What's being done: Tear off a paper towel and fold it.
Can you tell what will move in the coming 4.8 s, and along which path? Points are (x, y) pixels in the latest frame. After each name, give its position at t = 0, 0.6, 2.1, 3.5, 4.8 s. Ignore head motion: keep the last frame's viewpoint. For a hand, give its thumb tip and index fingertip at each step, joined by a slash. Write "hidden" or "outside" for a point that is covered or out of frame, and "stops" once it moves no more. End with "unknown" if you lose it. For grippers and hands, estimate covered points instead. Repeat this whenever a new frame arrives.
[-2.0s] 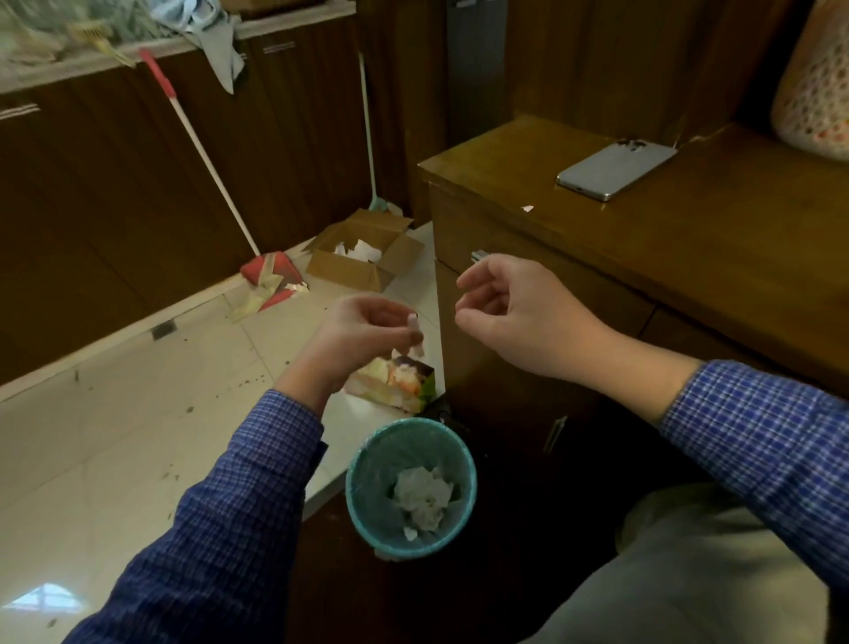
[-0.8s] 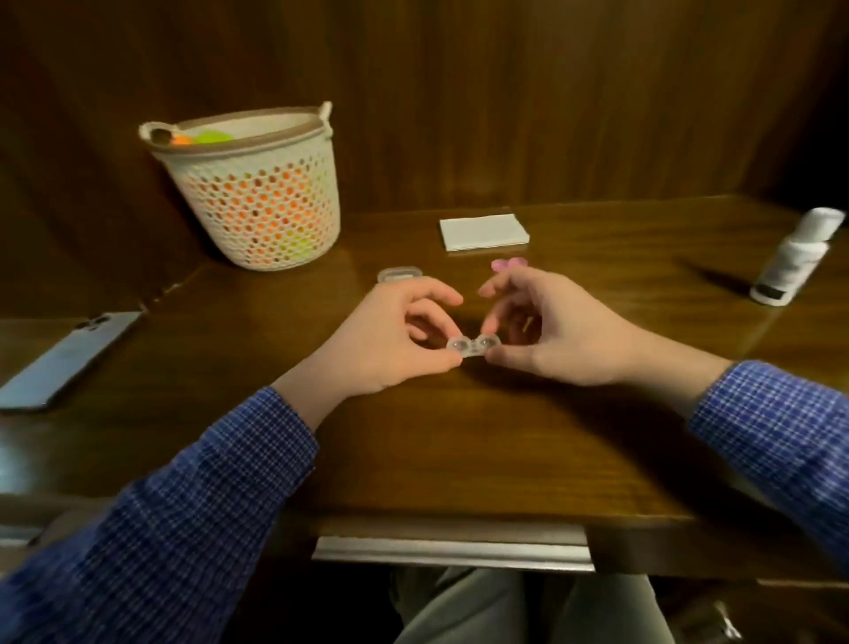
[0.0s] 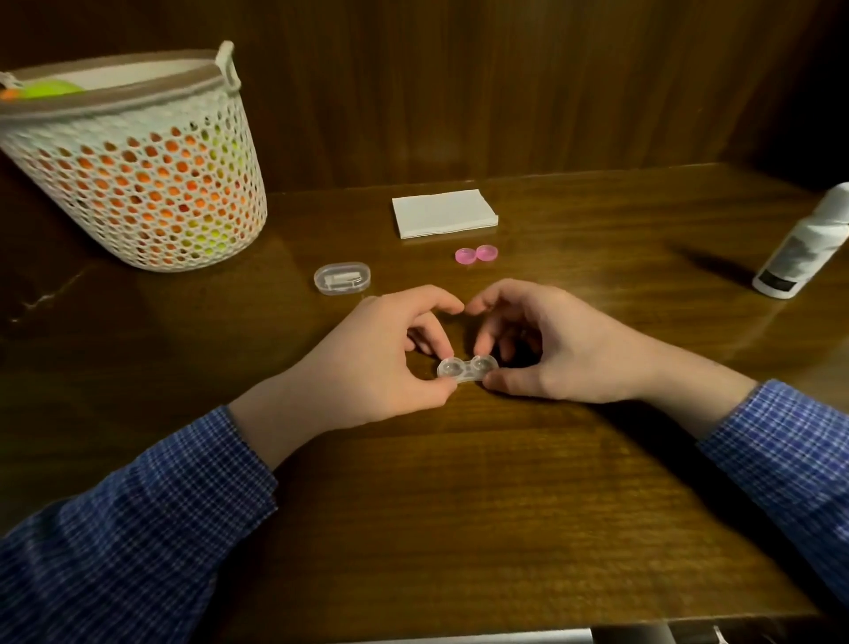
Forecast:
white paper towel sheet: (443, 212) (443, 212) (447, 210) (434, 101) (424, 44)
left hand: (459, 385)/(471, 301) (395, 190)/(396, 175) (413, 227)/(420, 215) outside/(383, 23) outside
right hand: (484, 384)/(462, 314) (486, 202)/(479, 183) (487, 221)/(482, 219) (472, 40)/(473, 50) outside/(484, 12)

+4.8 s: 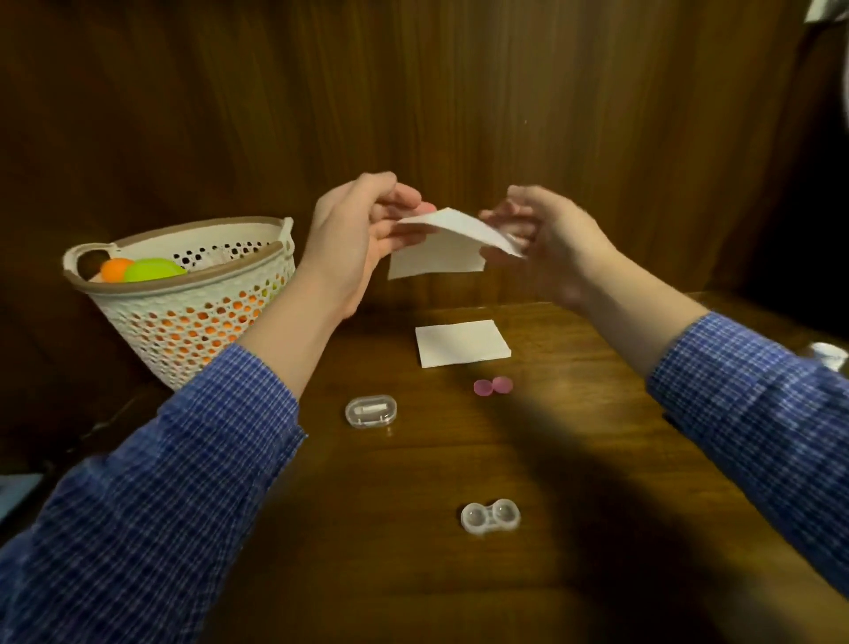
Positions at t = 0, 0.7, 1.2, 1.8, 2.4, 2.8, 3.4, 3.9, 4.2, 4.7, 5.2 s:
white paper towel sheet: (448, 240) (459, 475) (484, 481) (497, 420) (493, 472) (492, 495) (511, 466) (501, 474) (508, 472) (520, 454) (547, 496)
left hand: (392, 183)/(417, 203) (402, 427)/(382, 364) (484, 440)/(486, 446) (451, 407)/(466, 401) (442, 433)/(460, 443) (473, 444)/(471, 393) (467, 449)/(486, 430) (454, 437)/(483, 452) (481, 453)/(487, 456) (489, 464)/(497, 451) (511, 531)/(506, 487)
right hand: (503, 195)/(494, 213) (505, 387)/(507, 385) (518, 399)/(517, 372) (530, 416)/(520, 412) (562, 436)/(533, 456) (504, 473)/(511, 482) (538, 438)/(523, 435) (543, 460)/(524, 455) (528, 458)/(525, 454) (510, 462)/(493, 445) (535, 509)/(522, 501)

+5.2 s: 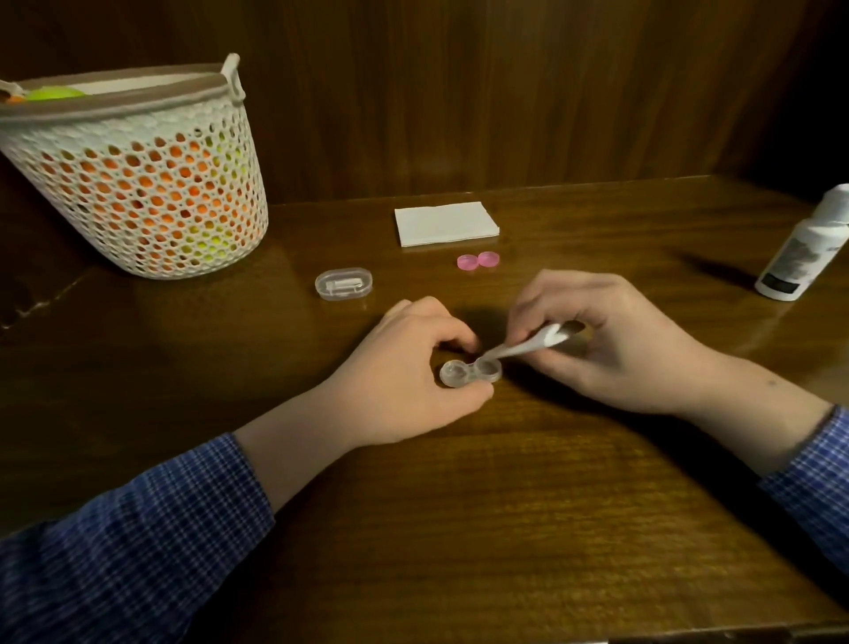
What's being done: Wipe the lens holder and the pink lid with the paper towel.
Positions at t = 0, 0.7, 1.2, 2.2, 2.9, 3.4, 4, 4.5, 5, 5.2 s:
clear double-well contact lens holder: (471, 372) (471, 313) (484, 303) (493, 297) (499, 338) (506, 327) (489, 303) (492, 313) (506, 327) (501, 321)
white paper towel sheet: (533, 343) (541, 339) (546, 330) (553, 301) (536, 371) (536, 358) (543, 309) (536, 323) (552, 341) (559, 335)
left hand: (493, 382)/(489, 345) (484, 355)/(498, 312) (482, 333)/(506, 331) (486, 336)/(503, 331) (486, 352)/(508, 375) (491, 350)/(507, 376) (479, 341)/(489, 327) (485, 352)/(496, 335) (498, 363)/(517, 365) (491, 347)/(513, 360)
right hand: (520, 357)/(506, 349) (508, 336)/(487, 324) (512, 331)/(486, 310) (525, 326)/(503, 319) (509, 367)/(475, 351) (500, 370)/(483, 359) (514, 326)/(502, 333) (506, 344)/(491, 354) (524, 367)/(510, 370) (524, 339)/(498, 323)

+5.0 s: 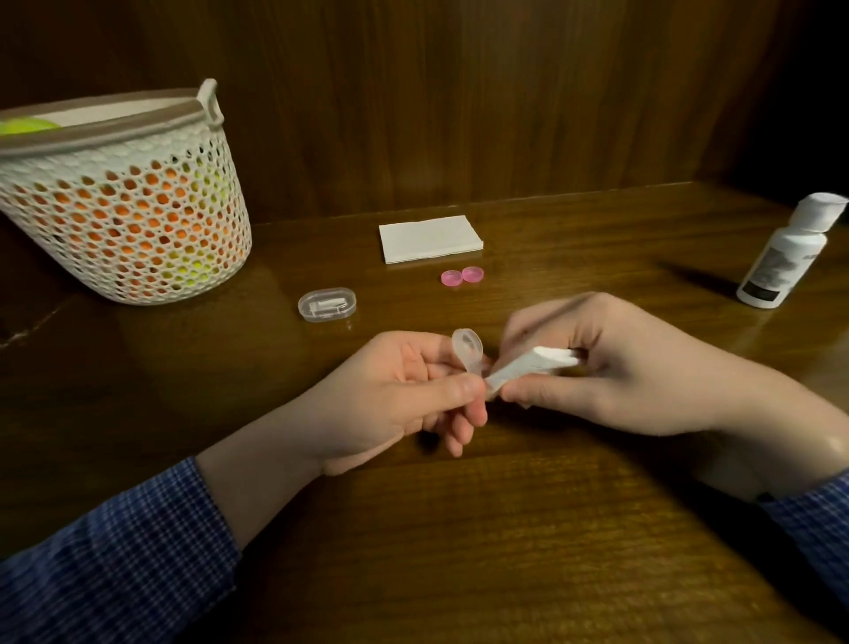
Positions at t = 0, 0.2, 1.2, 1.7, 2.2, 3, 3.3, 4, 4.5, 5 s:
clear double-well contact lens holder: (474, 361) (468, 356) (460, 345) (459, 368) (464, 330) (459, 359) (460, 371) (454, 336) (456, 332) (452, 326)
white paper towel sheet: (531, 363) (538, 356) (533, 327) (518, 369) (518, 330) (517, 392) (513, 404) (511, 358) (529, 309) (508, 345)
left hand: (479, 386)/(498, 386) (471, 371)/(493, 383) (453, 336)/(475, 380) (467, 351)/(474, 396) (474, 360)/(486, 327) (466, 364)/(487, 385) (466, 370)/(483, 393) (462, 342)/(485, 358) (460, 334)/(477, 349) (462, 337)/(477, 347)
right hand: (504, 390)/(490, 393) (503, 362)/(477, 347) (506, 329)/(485, 318) (481, 370)/(459, 364) (477, 353)/(472, 350) (484, 381)/(455, 368) (482, 390)/(451, 376) (471, 375)/(453, 367) (499, 326)/(481, 328) (466, 367)/(459, 372)

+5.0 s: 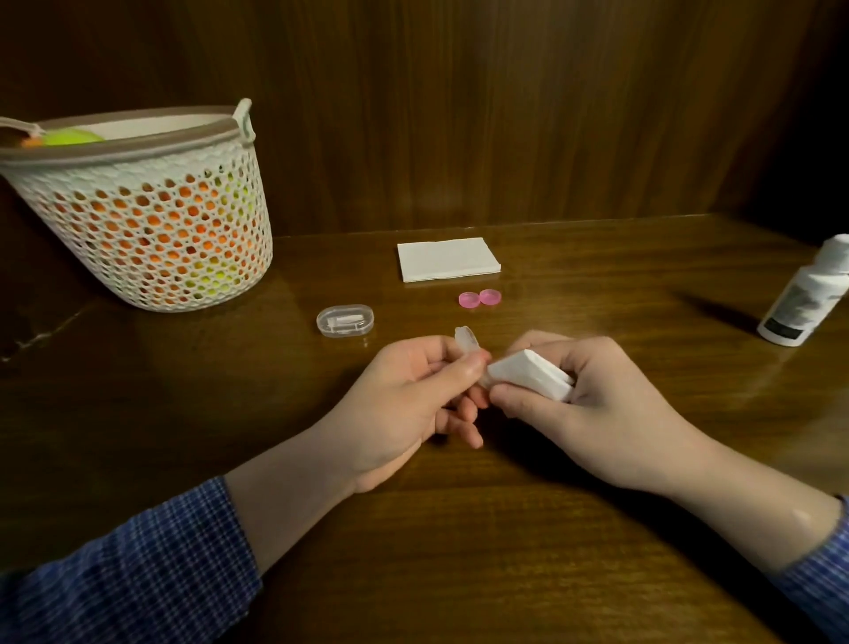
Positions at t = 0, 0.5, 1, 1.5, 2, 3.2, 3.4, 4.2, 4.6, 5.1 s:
clear double-well contact lens holder: (472, 351) (467, 346) (478, 363) (482, 368) (479, 365) (478, 371) (472, 368) (473, 366) (484, 360) (480, 365)
white paper towel sheet: (531, 373) (546, 340) (547, 344) (546, 350) (542, 353) (528, 356) (523, 364) (526, 365) (544, 345) (531, 373)
left hand: (484, 363)/(496, 372) (477, 350)/(496, 362) (486, 370)/(499, 360) (485, 376)/(492, 357) (481, 374)/(486, 358) (477, 361)/(480, 333) (471, 360)/(477, 334) (469, 356)/(475, 342) (467, 354)/(488, 338) (472, 367)/(490, 350)
right hand: (487, 393)/(480, 399) (515, 354)/(497, 355) (510, 352)/(505, 350) (514, 355)/(505, 363) (503, 356)/(502, 367) (495, 356)/(488, 345) (487, 367)/(483, 364) (475, 404)/(476, 370) (515, 385)/(495, 361) (494, 378)/(485, 378)

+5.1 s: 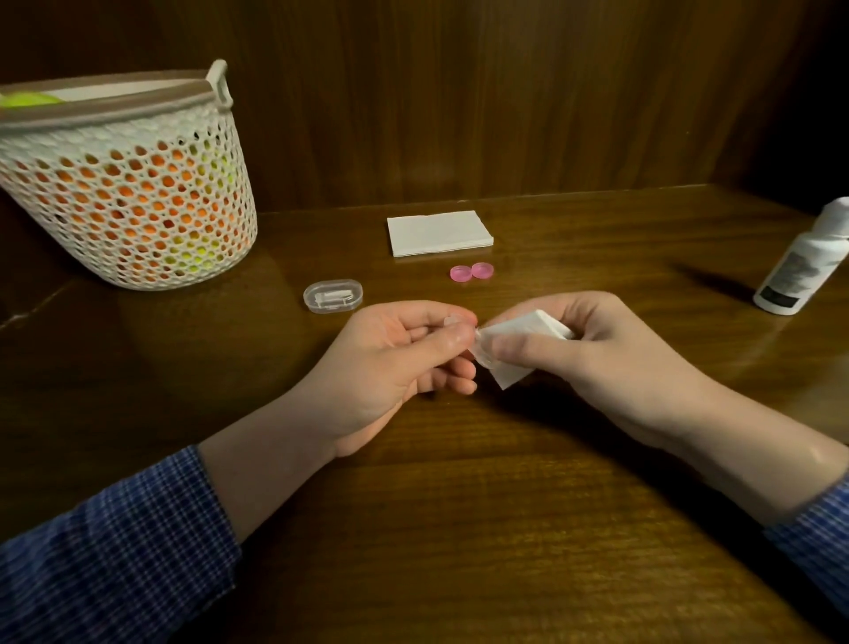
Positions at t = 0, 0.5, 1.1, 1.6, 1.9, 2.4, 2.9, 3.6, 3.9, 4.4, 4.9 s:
clear double-well contact lens holder: (471, 336) (466, 321) (472, 323) (478, 341) (478, 343) (471, 327) (478, 337) (464, 341) (463, 347) (452, 366) (481, 361)
white paper towel sheet: (523, 343) (525, 333) (538, 301) (533, 326) (532, 327) (570, 294) (537, 324) (519, 339) (515, 344) (516, 332) (511, 335)
left hand: (462, 338)/(481, 321) (466, 339)/(468, 295) (478, 350)/(469, 310) (491, 370)/(482, 323) (487, 370)/(484, 332) (460, 327)/(473, 300) (465, 337)/(479, 314) (458, 337)/(464, 319) (461, 339)/(474, 324) (458, 361)/(470, 320) (478, 373)/(465, 324)
right hand: (484, 348)/(475, 349) (475, 347)/(486, 345) (504, 296)/(499, 300) (494, 341)/(499, 346) (486, 346)/(494, 332) (528, 309)/(537, 284) (516, 345)/(504, 349) (487, 349)/(479, 353) (483, 357)/(474, 351) (497, 342)/(491, 358) (503, 344)/(467, 341)

